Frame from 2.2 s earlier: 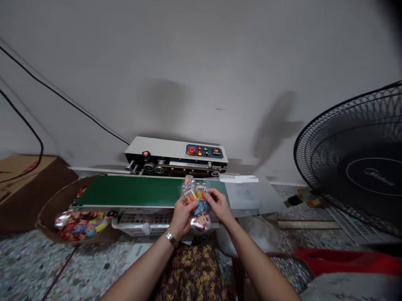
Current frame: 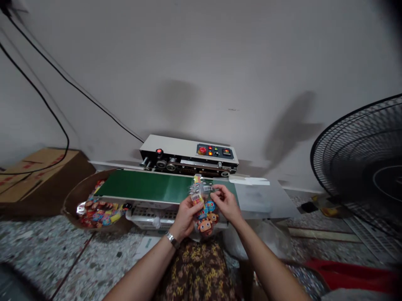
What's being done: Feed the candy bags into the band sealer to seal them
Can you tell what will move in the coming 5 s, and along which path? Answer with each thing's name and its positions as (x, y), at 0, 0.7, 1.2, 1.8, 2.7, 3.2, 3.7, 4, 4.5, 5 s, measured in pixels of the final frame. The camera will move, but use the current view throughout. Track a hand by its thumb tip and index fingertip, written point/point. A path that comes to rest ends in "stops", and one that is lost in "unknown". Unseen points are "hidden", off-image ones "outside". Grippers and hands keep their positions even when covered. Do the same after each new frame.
small bunch of cartoon candy bags: (203, 212) (201, 209) (195, 205) (199, 207) (200, 201) (196, 213) (200, 219) (202, 219) (218, 240) (243, 261)
pink cartoon candy bag: hidden (205, 208) (210, 199) (214, 189) (136, 181) hidden hidden hidden hidden hidden
yellow cartoon candy bag: hidden hidden hidden hidden (205, 207) (235, 191) (224, 189) (200, 190) (200, 190) hidden
left hand: (204, 204)/(204, 197) (200, 202)/(202, 199) (192, 201)/(195, 199) (197, 202)/(199, 200) (198, 197)/(200, 197) (197, 210)/(195, 204) (201, 215)/(199, 207) (201, 217)/(194, 198) (230, 263)/(221, 239) outside/(252, 267)
right hand: (213, 194)/(212, 187) (208, 202)/(208, 196) unknown

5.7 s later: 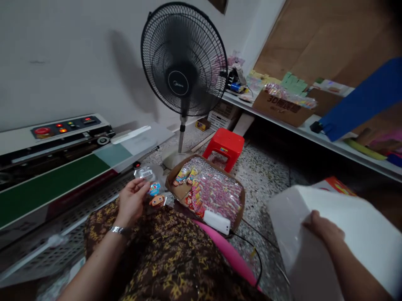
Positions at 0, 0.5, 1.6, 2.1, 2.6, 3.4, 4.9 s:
small bunch of cartoon candy bags: (153, 188) (161, 195) (180, 191) (180, 191) (180, 191) hidden hidden
stack of yellow cartoon candy bags: (185, 176) (185, 176) hidden hidden (176, 174) (92, 189) (56, 183)
left hand: (151, 184)/(145, 180) (160, 189)/(155, 185) (159, 190)/(160, 190) (155, 189)/(156, 190) (151, 186)/(152, 185) (108, 188)/(101, 178) (57, 182)/(56, 182)

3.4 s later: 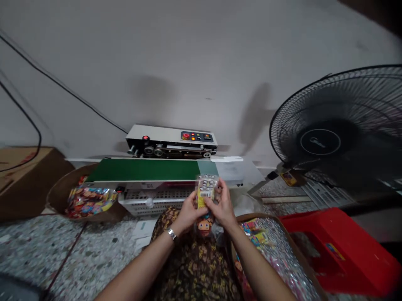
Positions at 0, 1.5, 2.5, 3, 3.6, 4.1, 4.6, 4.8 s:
stack of yellow cartoon candy bags: (205, 205) (191, 183) (173, 183) (171, 187) (171, 189) (167, 185) (171, 183) (176, 186)
yellow cartoon candy bag: hidden hidden (192, 191) (190, 193) (185, 194) (190, 194) (199, 184) (214, 167)
left hand: (210, 208)/(206, 190) (189, 180)/(185, 175) (176, 178)/(174, 173) (174, 183)/(171, 176) (176, 184)/(171, 178) (172, 182)/(166, 176) (176, 181)/(170, 176) (177, 185)/(172, 180)
right hand: (207, 198)/(218, 181) (201, 182)/(202, 180) (198, 192)/(194, 189) (196, 194)/(191, 190) (188, 194)/(185, 191) (192, 193)/(191, 190) (200, 181)/(202, 175) (213, 165)/(219, 160)

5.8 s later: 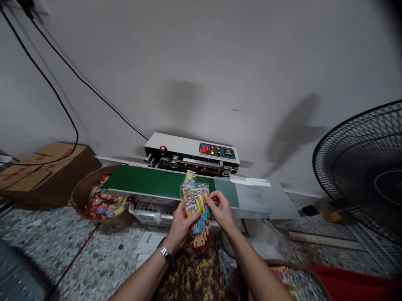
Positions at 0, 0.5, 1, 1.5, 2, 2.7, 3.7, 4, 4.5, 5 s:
stack of yellow cartoon candy bags: (198, 215) (197, 215) (193, 217) (193, 216) (192, 213) (190, 218) (194, 216) (193, 216) (192, 216) (193, 210)
orange cartoon candy bag: hidden hidden hidden hidden (207, 200) (233, 189) (158, 180) (158, 180) hidden hidden
yellow cartoon candy bag: hidden hidden hidden hidden hidden hidden hidden (204, 198) (236, 190) (206, 186)
left hand: (200, 212)/(195, 198) (200, 214)/(195, 199) (198, 218)/(193, 201) (197, 220)/(193, 201) (199, 212)/(192, 198) (194, 215)/(188, 203) (198, 214)/(193, 201) (197, 212)/(191, 201) (195, 213)/(190, 201) (197, 207)/(190, 196)
right hand: (207, 199)/(209, 198) (211, 198)/(212, 194) (208, 198)/(204, 194) (209, 199)/(203, 196) (213, 199)/(212, 196) (236, 184)/(237, 183) (210, 196)/(209, 197) (212, 196)/(209, 195) (241, 183)/(242, 182) (211, 194)/(209, 192)

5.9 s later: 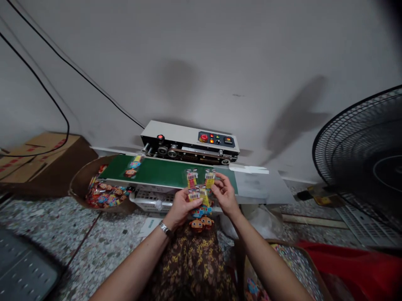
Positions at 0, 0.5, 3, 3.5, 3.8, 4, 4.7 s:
stack of yellow cartoon candy bags: (198, 203) (193, 206) (195, 211) (200, 199) (224, 185) (235, 179) (201, 175)
pink cartoon candy bag: (192, 180) (185, 184) (230, 178) (199, 172) (199, 172) (199, 172) hidden
left hand: (203, 202)/(202, 191) (197, 201)/(193, 192) (198, 196)/(196, 190) (195, 182)/(201, 179) (190, 189)/(193, 184) (190, 195)/(192, 190) (205, 214)/(207, 208)

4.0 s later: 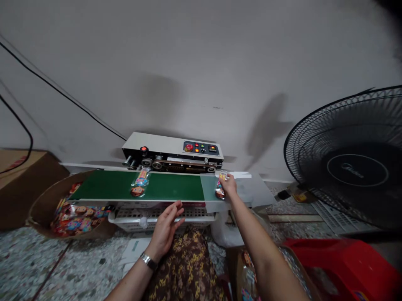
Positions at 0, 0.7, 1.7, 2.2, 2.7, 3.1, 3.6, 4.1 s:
stack of yellow cartoon candy bags: (221, 186) (188, 185) hidden hidden hidden hidden hidden hidden
stack of pink cartoon candy bags: hidden (267, 259) (270, 255) (273, 251) (305, 252) (256, 260) (203, 231) (200, 214)
left hand: (177, 208)/(179, 203) (193, 227)/(195, 219) (203, 231)/(200, 222) unknown
right hand: (220, 178)/(225, 175) (264, 227)/(264, 219) (271, 251)/(281, 248) (265, 246)/(270, 241) (293, 249)/(299, 238) (254, 241)/(246, 217) (217, 208)/(216, 207) (212, 201)/(214, 195)

